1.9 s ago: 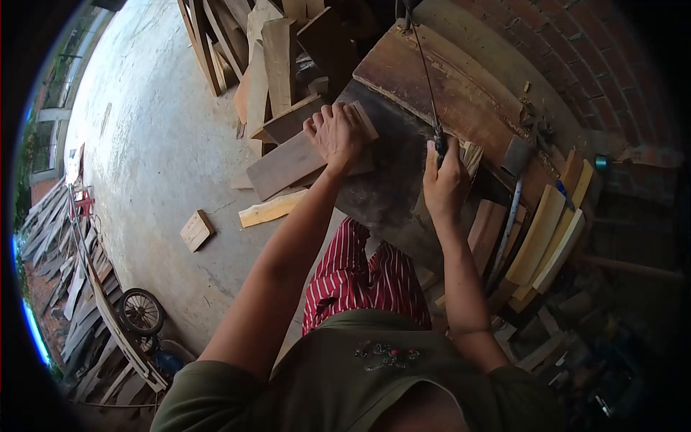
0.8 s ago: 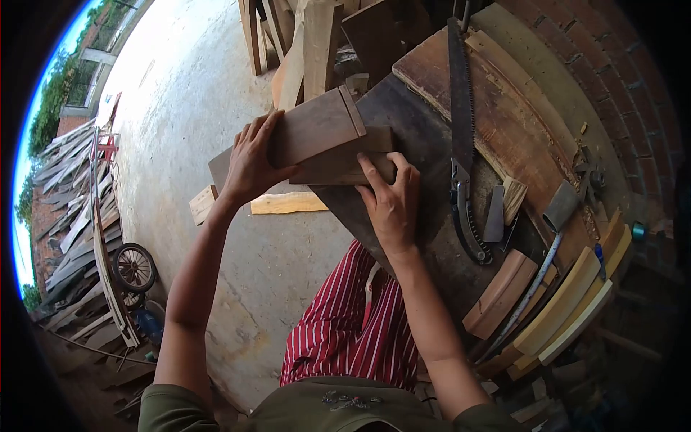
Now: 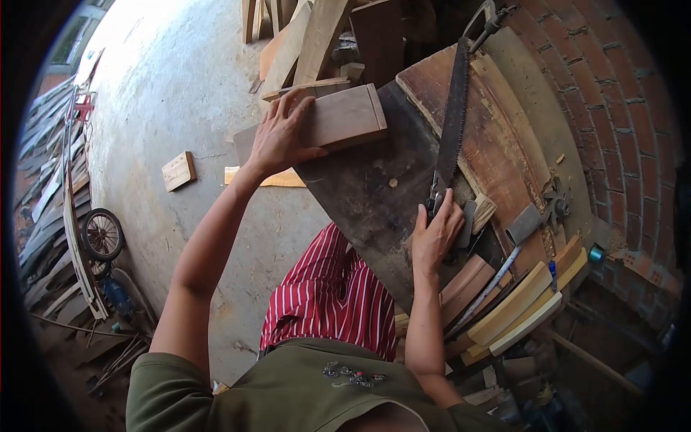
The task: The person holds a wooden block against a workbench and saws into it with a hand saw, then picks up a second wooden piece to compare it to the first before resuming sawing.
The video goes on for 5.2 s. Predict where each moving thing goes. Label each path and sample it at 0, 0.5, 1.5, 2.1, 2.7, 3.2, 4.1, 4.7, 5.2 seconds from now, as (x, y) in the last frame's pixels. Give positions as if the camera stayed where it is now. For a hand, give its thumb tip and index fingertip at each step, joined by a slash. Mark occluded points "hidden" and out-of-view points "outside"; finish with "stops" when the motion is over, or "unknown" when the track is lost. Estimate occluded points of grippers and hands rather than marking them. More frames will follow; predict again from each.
hand saw with black handle: (449, 151) (459, 178) (431, 181) (450, 174) stops
dark brown wooden plank: (313, 124) (310, 142) (320, 156) (325, 144) (335, 136) (321, 159) (307, 133) (298, 118) (327, 109)
pale yellow wooden plank: (512, 305) (512, 305) (512, 305) (512, 305) (512, 305) (533, 282) (297, 140) (300, 148) (317, 140)
left hand: (319, 148)/(310, 94) (321, 168)/(318, 109) (344, 180)/(326, 118) (339, 169)/(333, 109) (340, 167)/(336, 106) (307, 236)/(298, 208) (248, 164)/(250, 149) (245, 174)/(246, 157) (244, 172)/(250, 161)
right hand: (422, 206)/(450, 191) (431, 241)/(450, 227) (427, 249)/(433, 240) (431, 241)/(450, 228) (482, 283)/(517, 282) (498, 304)/(541, 305) (331, 163)/(290, 115) (337, 164)/(291, 120) (389, 144)/(409, 120)

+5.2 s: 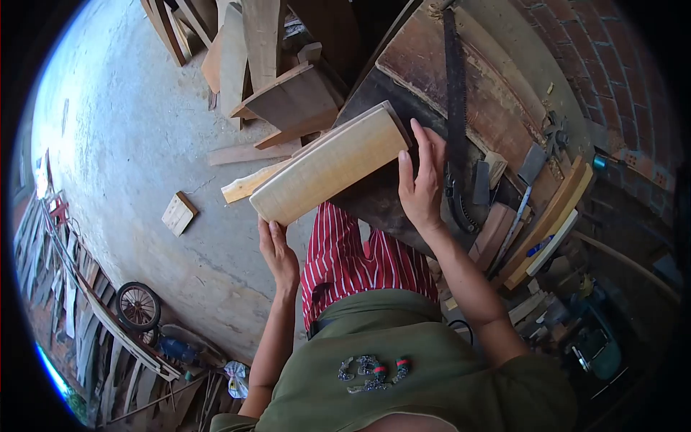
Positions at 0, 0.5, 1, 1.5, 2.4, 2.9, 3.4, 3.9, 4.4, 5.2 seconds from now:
hand saw with black handle: (456, 130) (456, 130) (456, 130) (456, 130) (455, 157) (444, 161) (452, 177) (449, 172) (423, 166) (408, 182)
dark brown wooden plank: (329, 135) (388, 119) (387, 117) (384, 117) (393, 162) (398, 194) (378, 204) (349, 190) (323, 181) (313, 173)
pale yellow wooden plank: (329, 165) (338, 158) (338, 160) (336, 160) (323, 170) (357, 150) (541, 228) stops
left hand: (271, 221)/(268, 204) (268, 216)/(265, 202) (272, 217)/(271, 202) (268, 217)/(268, 201) (398, 138)/(372, 101) (398, 164)/(402, 122) (525, 251)/(542, 261) (386, 137)/(375, 116) (384, 143)/(357, 115) (361, 112)/(342, 103)
right hand: (405, 151)/(416, 122) (412, 153)/(419, 135) (413, 152)/(419, 134) (410, 155)/(413, 137) (465, 217)/(474, 202) (459, 226)/(464, 214) (451, 252)/(454, 232) (461, 249)/(464, 237) (446, 238)/(450, 226) (437, 245)/(442, 235)

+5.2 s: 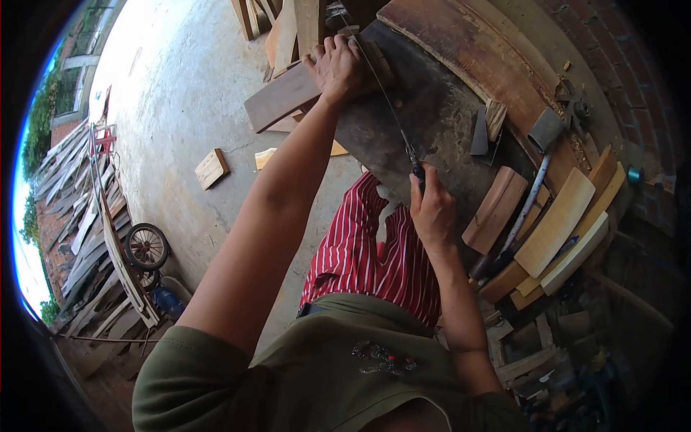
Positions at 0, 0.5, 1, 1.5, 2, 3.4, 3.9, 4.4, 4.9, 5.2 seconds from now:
hand saw with black handle: (395, 117) (373, 80) (375, 74) (377, 69) (397, 126) (397, 105) (378, 73) (380, 71) (398, 108) (373, 60)
dark brown wooden plank: (302, 86) (301, 85) (303, 81) (304, 71) (303, 79) (304, 75) stops
left hand: (352, 43)/(341, 39) (348, 40)/(341, 41) (346, 38)/(340, 41) (354, 38)/(349, 39) (345, 35)/(340, 37) (346, 31)/(341, 34) (344, 30)/(339, 32) stops
right hand: (413, 177)/(421, 167) (398, 144)/(409, 142) (398, 139)/(407, 138) (397, 133)/(408, 129) (411, 189)/(421, 184) (418, 174)/(424, 169) (397, 126)/(405, 120) (401, 133)/(409, 125) (417, 169)/(425, 160) (396, 114)/(402, 109)

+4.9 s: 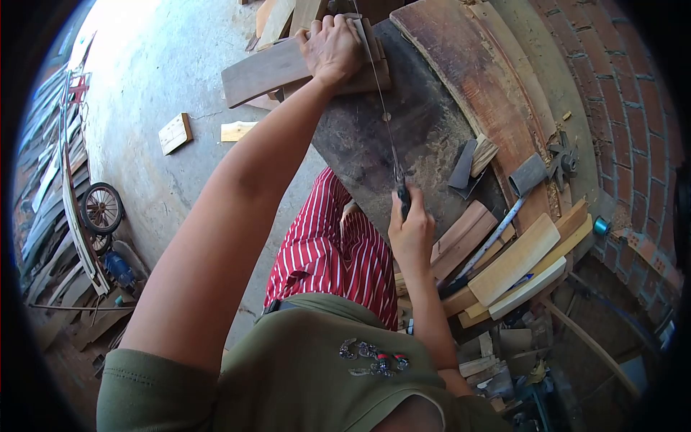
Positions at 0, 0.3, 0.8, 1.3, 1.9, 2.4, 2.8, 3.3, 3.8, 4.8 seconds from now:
hand saw with black handle: (388, 124) (375, 67) (380, 78) (388, 123) (387, 119) (378, 80) (380, 90) (374, 71) (375, 77) (381, 115)
right hand: (394, 196)/(403, 187) (385, 134)/(392, 129) (390, 143)/(396, 139) (395, 199)/(403, 187) (393, 189)/(401, 180) (384, 140)/(389, 139) (391, 157)/(398, 151) (387, 133)/(394, 129) (383, 146)/(390, 139) (384, 188)/(391, 178)

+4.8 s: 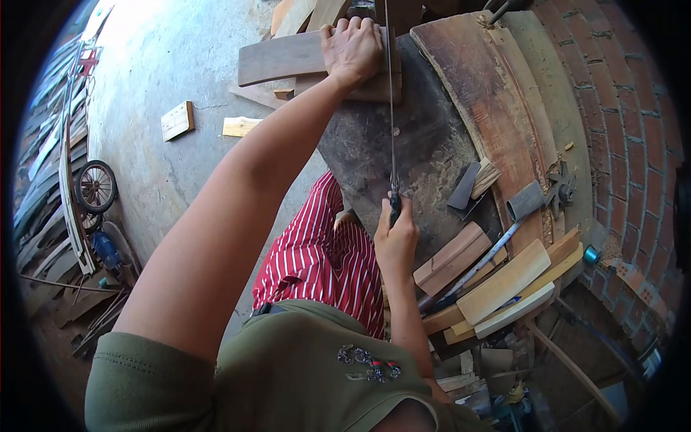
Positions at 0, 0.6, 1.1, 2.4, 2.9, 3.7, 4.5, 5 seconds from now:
hand saw with black handle: (392, 130) (392, 101) (390, 82) (393, 88) (389, 54) (391, 54) (400, 125) (403, 138)
right hand: (386, 201)/(395, 193) (392, 174)/(399, 169) (390, 147)/(397, 145) (392, 151)/(398, 148) (389, 110)/(395, 115) (386, 106)/(394, 106) (398, 205)/(406, 199) (399, 212)/(409, 204)

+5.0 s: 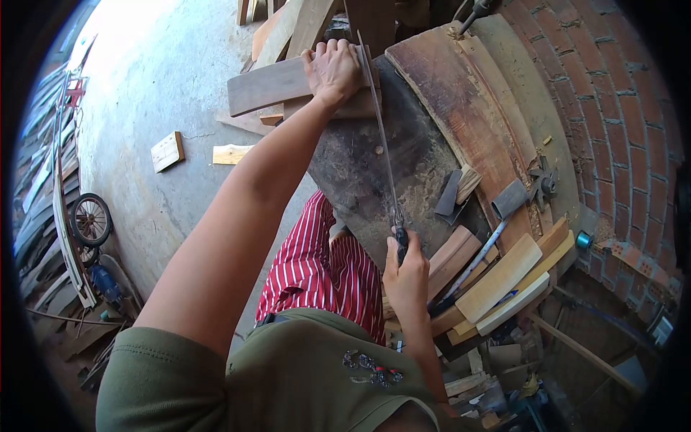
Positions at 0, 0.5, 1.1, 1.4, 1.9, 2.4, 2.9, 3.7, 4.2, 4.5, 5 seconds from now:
hand saw with black handle: (387, 157) (378, 121) (372, 96) (376, 115) (369, 97) (373, 95) (375, 114) (370, 99) (373, 105) (378, 141) (370, 104)
right hand: (389, 225)/(398, 216) (383, 178)/(389, 177) (373, 150)/(381, 148) (381, 180)/(390, 174) (373, 158)/(380, 153) (373, 152)/(378, 152) (374, 168)/(381, 167) (370, 159)/(376, 156) (372, 162)/(379, 159) (379, 201)/(386, 194) (370, 159)/(378, 158)

